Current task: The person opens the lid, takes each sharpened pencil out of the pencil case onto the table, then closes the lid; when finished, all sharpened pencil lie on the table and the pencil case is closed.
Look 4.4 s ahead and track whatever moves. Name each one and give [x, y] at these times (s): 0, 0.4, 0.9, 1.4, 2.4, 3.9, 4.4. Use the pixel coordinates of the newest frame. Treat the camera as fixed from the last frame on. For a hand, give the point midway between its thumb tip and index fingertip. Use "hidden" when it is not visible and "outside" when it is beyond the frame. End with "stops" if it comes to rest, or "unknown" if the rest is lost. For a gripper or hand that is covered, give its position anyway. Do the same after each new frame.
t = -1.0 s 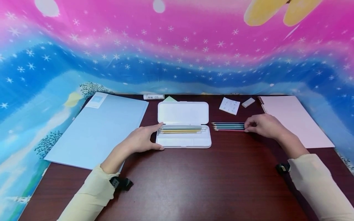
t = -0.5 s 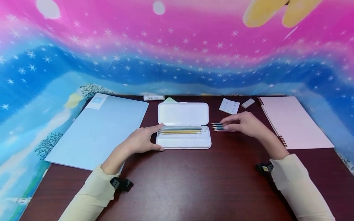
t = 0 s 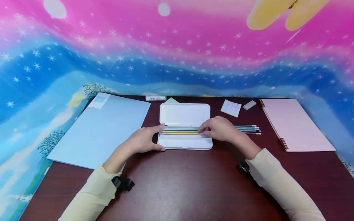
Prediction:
yellow pencil: [184, 133] [184, 135] [190, 132] [230, 129] [240, 136] stops
right hand: [197, 134] [194, 136] [204, 130] [241, 129] [251, 135] [218, 126] [203, 128]

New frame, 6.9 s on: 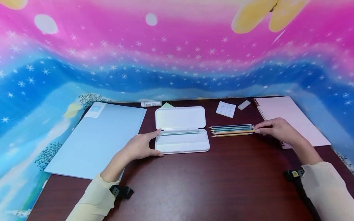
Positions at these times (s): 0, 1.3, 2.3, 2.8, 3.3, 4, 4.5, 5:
pale green pencil: [181, 133] [181, 133] [181, 133] [181, 133] [181, 136] [210, 129] [229, 132] [232, 138]
right hand: [251, 130] [247, 134] [198, 128] [194, 133] [193, 135] [222, 127] [243, 132] [246, 135]

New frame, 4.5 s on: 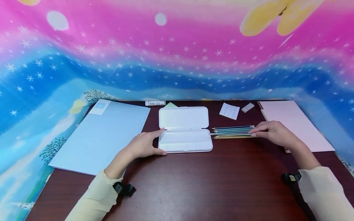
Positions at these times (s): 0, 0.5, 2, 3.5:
white plastic pencil case: [185, 130] [185, 130] [185, 130] [185, 139]
pale green pencil: [233, 134] [236, 140] [239, 139] [239, 139]
right hand: [247, 134] [249, 137] [237, 123] [199, 141]

